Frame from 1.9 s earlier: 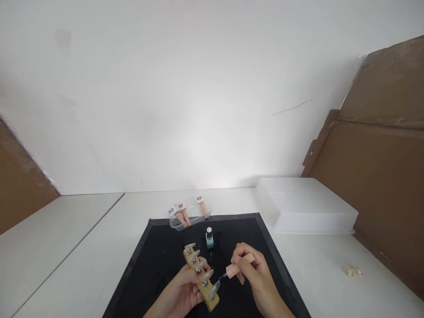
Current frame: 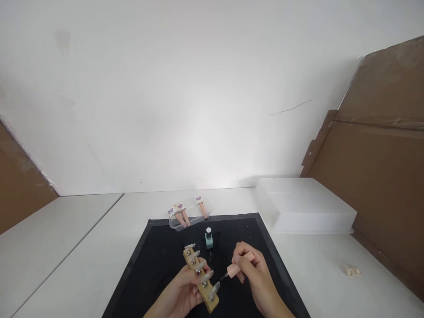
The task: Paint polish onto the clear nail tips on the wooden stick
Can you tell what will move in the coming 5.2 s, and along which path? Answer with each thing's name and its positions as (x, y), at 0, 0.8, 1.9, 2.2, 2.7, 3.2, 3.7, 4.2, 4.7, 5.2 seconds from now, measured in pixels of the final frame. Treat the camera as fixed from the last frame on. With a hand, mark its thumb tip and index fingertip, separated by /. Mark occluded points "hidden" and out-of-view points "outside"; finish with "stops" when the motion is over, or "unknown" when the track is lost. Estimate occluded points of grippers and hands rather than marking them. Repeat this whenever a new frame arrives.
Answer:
pink-handled nail polish brush: (239, 266) (232, 276) (238, 266) (237, 266) (237, 268) (231, 268) (238, 268) (235, 278) (235, 272) (236, 273)
left hand: (204, 280)/(206, 267) (206, 277)/(207, 265) (203, 280)/(206, 267) (203, 279)/(205, 265) (203, 280)/(205, 266) (211, 285)/(210, 270) (213, 275)/(210, 277) (215, 275)/(215, 278) (217, 284)/(217, 283) (218, 284)/(217, 282)
right hand: (234, 257)/(238, 268) (227, 266)/(230, 279) (232, 256)/(235, 266) (231, 256)/(234, 269) (233, 258)/(233, 270) (232, 267)/(227, 265) (233, 260)/(233, 284) (225, 272)/(226, 290) (226, 266)/(226, 280) (227, 264)/(230, 285)

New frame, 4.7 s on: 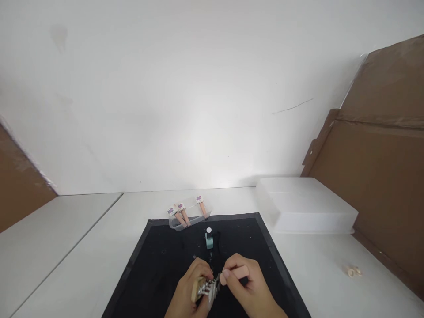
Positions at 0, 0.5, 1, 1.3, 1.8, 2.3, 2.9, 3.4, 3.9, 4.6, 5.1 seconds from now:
wooden stick with clear nail tips: (203, 288) (203, 287) (203, 286) (203, 287) (204, 288) (203, 286) (201, 281) stops
left hand: (214, 287)/(215, 285) (216, 287)/(215, 285) (214, 285)/(214, 286) (214, 286)/(213, 287) (210, 288)/(212, 286) (210, 286)/(212, 285) (210, 277)/(211, 281) stops
right hand: (224, 269)/(223, 283) (225, 267)/(227, 288) (223, 266)/(227, 286) (228, 262)/(231, 284) (227, 261)/(231, 282) (225, 270)/(228, 291) (224, 274)/(221, 282) (224, 279)/(222, 286) (223, 273)/(229, 281) (221, 270)/(227, 284) (223, 284)/(229, 292)

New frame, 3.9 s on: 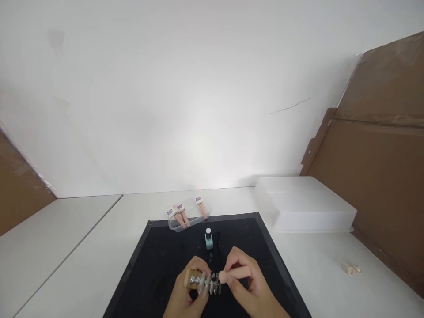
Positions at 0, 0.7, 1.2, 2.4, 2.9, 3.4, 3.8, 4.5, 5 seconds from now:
right hand: (223, 274)/(230, 282) (222, 271)/(229, 284) (224, 285)/(230, 293) (226, 264)/(231, 274) (224, 272)/(229, 280) (222, 276)/(226, 283) (223, 275)/(227, 282) stops

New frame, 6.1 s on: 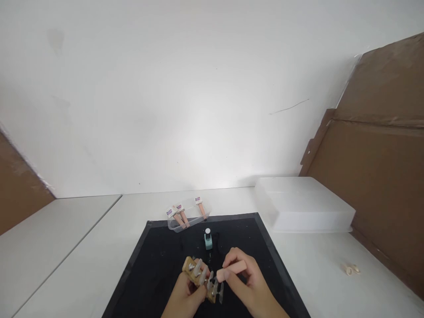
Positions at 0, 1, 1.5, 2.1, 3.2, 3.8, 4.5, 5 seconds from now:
right hand: (223, 270)/(226, 276) (224, 261)/(227, 271) (223, 270)/(225, 279) (222, 270)/(225, 277) (222, 267)/(225, 273) (222, 270)/(224, 276) (225, 261)/(227, 268) (225, 261)/(227, 269)

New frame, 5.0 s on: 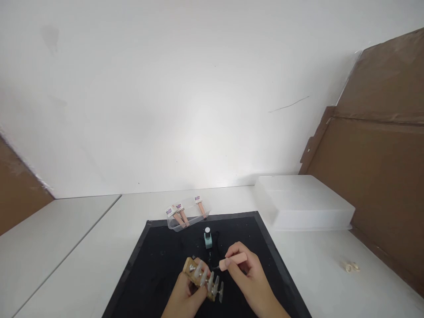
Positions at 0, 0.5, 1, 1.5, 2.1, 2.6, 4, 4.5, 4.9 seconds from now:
pink-handled nail polish brush: (231, 261) (229, 271) (231, 268) (231, 265) (229, 275) (230, 268) stops
left hand: (211, 284)/(207, 281) (214, 280)/(208, 278) (212, 281)/(208, 278) (212, 283)/(208, 278) (214, 281)/(209, 278) (211, 282)/(208, 279) (213, 283)/(208, 280) (209, 290)/(208, 278) (210, 292)/(213, 273)
right hand: (225, 258)/(227, 266) (223, 273)/(224, 277) (223, 267)/(225, 273) (224, 264)/(226, 271) (224, 277)/(224, 280) (224, 268)/(226, 275) (224, 268)/(226, 275) (225, 260)/(228, 267) (223, 262)/(229, 268)

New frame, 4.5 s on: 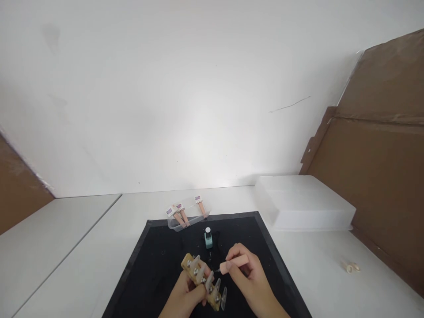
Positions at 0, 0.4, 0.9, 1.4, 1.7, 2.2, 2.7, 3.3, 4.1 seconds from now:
pink-handled nail polish brush: (233, 264) (233, 266) (229, 272) (229, 274) (230, 272) (232, 268) (233, 268) (234, 267) (227, 271)
right hand: (225, 260)/(228, 268) (223, 262)/(229, 269) (223, 275)/(223, 279) (226, 280)/(222, 280) (227, 277)/(224, 280) (229, 272)/(226, 275) (227, 266)/(230, 273) (228, 260)/(231, 273) (222, 273)/(221, 275)

